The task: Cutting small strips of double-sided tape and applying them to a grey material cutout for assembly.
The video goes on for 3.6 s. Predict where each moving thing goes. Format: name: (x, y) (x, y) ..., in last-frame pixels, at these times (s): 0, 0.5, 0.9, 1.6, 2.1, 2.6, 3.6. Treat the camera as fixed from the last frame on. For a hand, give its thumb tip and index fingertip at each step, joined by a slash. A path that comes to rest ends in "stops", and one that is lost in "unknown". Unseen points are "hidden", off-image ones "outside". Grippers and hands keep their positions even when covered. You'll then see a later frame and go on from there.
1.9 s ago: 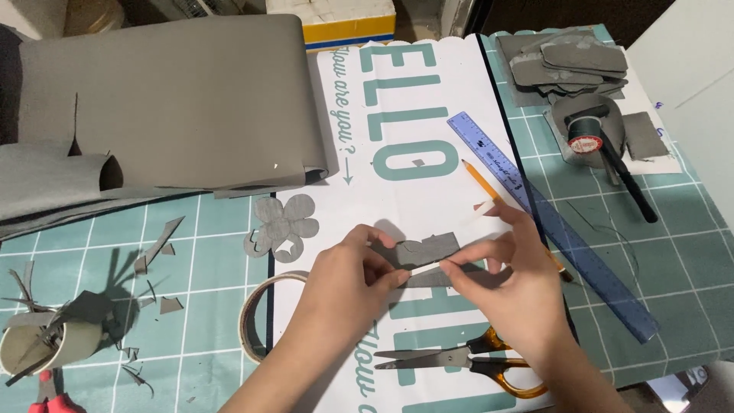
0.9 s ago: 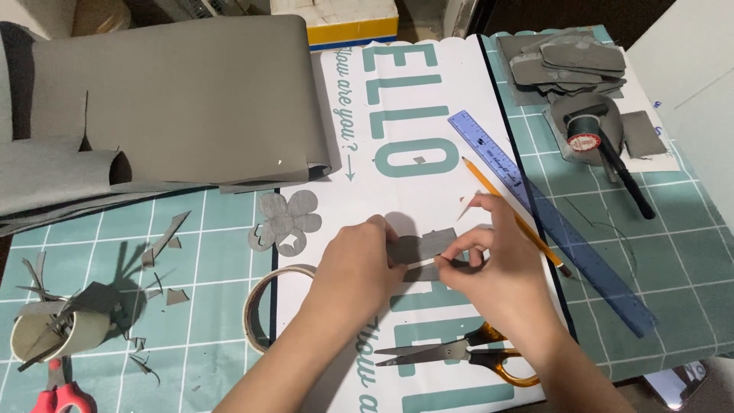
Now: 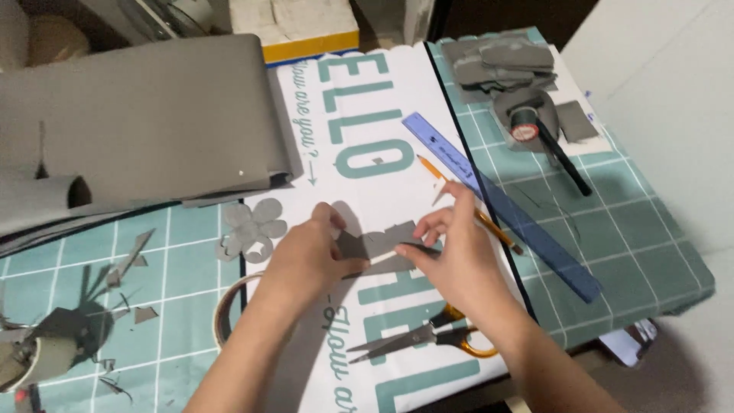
white double-sided tape piece: (440, 190) (431, 256) (420, 288) (414, 288) (406, 289) (339, 287) (363, 305)
left hand: (365, 268)/(339, 234) (361, 274)/(381, 263) (390, 311)/(388, 319) (385, 315)/(395, 305) (398, 314)/(397, 305) (336, 304)/(340, 299) (362, 328)/(360, 314)
right hand: (399, 252)/(438, 192) (475, 280)/(441, 259) (473, 304)/(439, 284) (431, 284)/(444, 299) (419, 300)/(421, 293) (486, 294)/(481, 291) unknown

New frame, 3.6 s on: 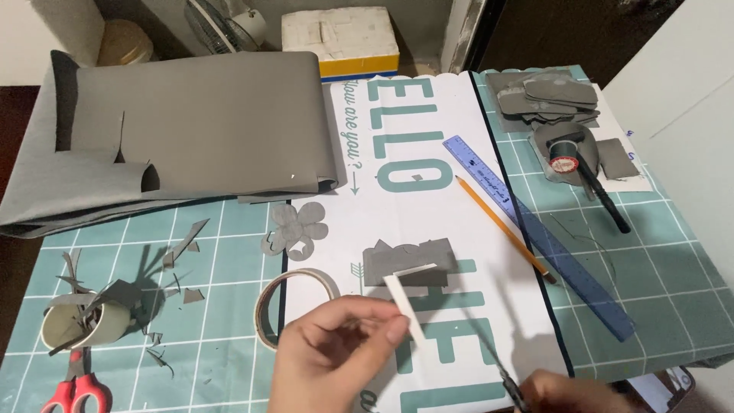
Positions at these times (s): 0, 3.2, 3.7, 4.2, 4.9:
orange-handled scissors: hidden hidden hidden (510, 379) (463, 319)
white double-sided tape piece: (404, 307) (419, 317) (420, 316) (409, 311) (441, 340)
left hand: (402, 328)/(400, 315) (429, 331)/(425, 340) (429, 330)/(426, 340) (415, 327)/(412, 338) (448, 361)/(436, 370)

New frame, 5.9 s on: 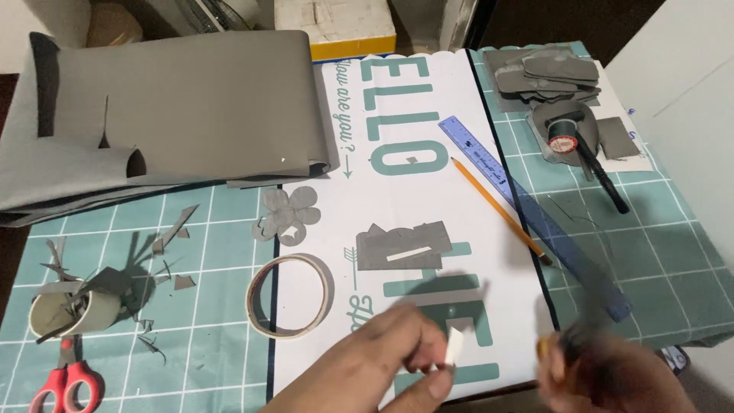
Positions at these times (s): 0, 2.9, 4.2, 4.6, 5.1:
orange-handled scissors: (585, 327) hidden (491, 377) (504, 360) (498, 357)
white double-sided tape piece: (453, 346) (435, 331) hidden hidden hidden
left hand: (447, 379)/(434, 369) (439, 351)/(436, 356) (284, 261)/(249, 205) (268, 260)/(227, 210) (262, 261)/(220, 214)

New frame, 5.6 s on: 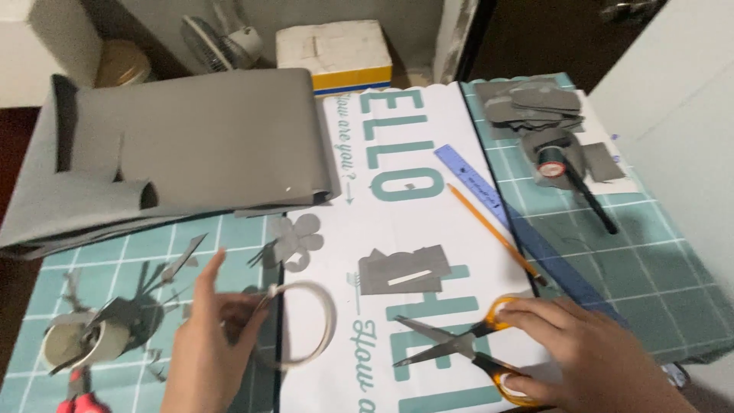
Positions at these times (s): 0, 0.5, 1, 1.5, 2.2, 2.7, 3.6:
roll of double-sided tape: (291, 325) (512, 345) (637, 282) stops
white double-sided tape piece: hidden hidden (447, 337) (459, 339) (477, 249) (450, 258) (438, 264)
short white tape strip: hidden hidden hidden hidden hidden (438, 194) (379, 215)
left hand: (262, 315)/(218, 252) (445, 346)/(420, 268) (440, 345)/(447, 332) (453, 350)/(454, 346) (397, 283)/(403, 248) (448, 248)/(434, 194) (422, 258)/(381, 207)
right hand: (509, 379)/(500, 316) (545, 331)/(533, 309) (623, 282)/(636, 245) (462, 354)/(463, 354) (484, 266)/(472, 269) (469, 254)/(456, 265) (457, 269)/(455, 276)

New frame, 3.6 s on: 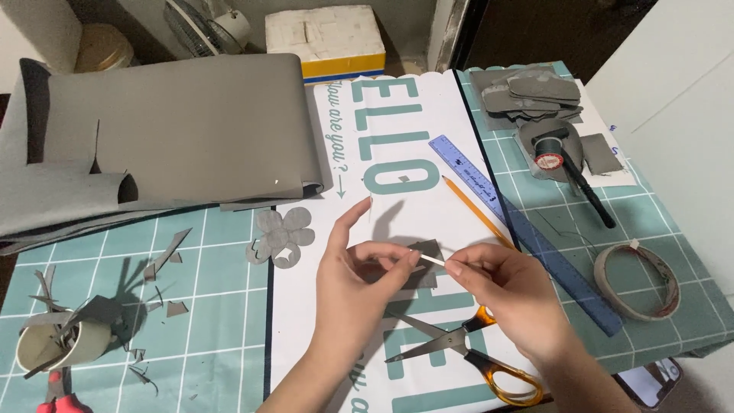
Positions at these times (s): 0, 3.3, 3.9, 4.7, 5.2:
orange-handled scissors: (455, 340) (488, 402) (465, 363) (458, 352) (458, 352)
white double-sided tape piece: (432, 260) (428, 338) (388, 328) (374, 356) (363, 379)
short white tape strip: (372, 210) (370, 266) (342, 273) (326, 304) (314, 329)
left hand: (416, 255)/(373, 201) (411, 334)/(370, 268) (346, 325)/(341, 275) (425, 371)/(460, 353) (365, 387)/(359, 378)
right hand: (452, 265)/(450, 272) outside (513, 395)/(496, 365) (481, 357)/(467, 354) (407, 377)/(389, 365)

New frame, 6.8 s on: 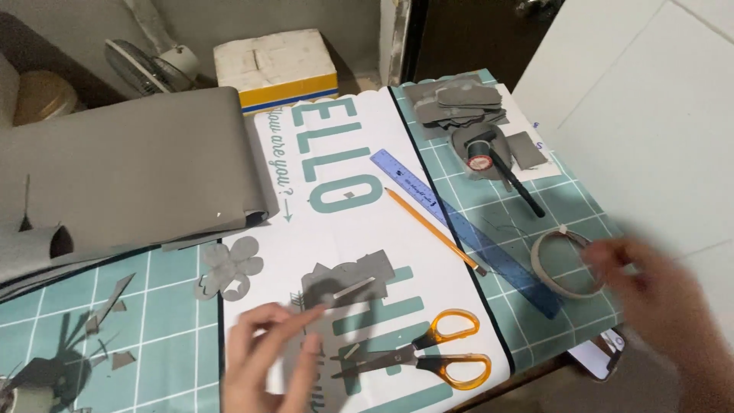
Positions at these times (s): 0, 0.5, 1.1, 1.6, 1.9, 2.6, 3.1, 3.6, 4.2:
white double-sided tape piece: hidden hidden (346, 349) (388, 352) (380, 326) (367, 279) (386, 260) (385, 266) hidden
left hand: (315, 337)/(320, 309) (272, 347)/(271, 313) (320, 359)/(316, 304) (365, 360)/(356, 304) (314, 305)/(321, 278) (352, 309)/(359, 284) (348, 310)/(357, 286) stops
right hand: (589, 264)/(582, 269) (583, 234)/(609, 261) (562, 241)/(560, 245) (403, 344)/(400, 347) (415, 269)/(415, 273) (370, 288)/(381, 287) (375, 235)/(387, 261) (360, 252)/(399, 260) (364, 265)/(381, 262)

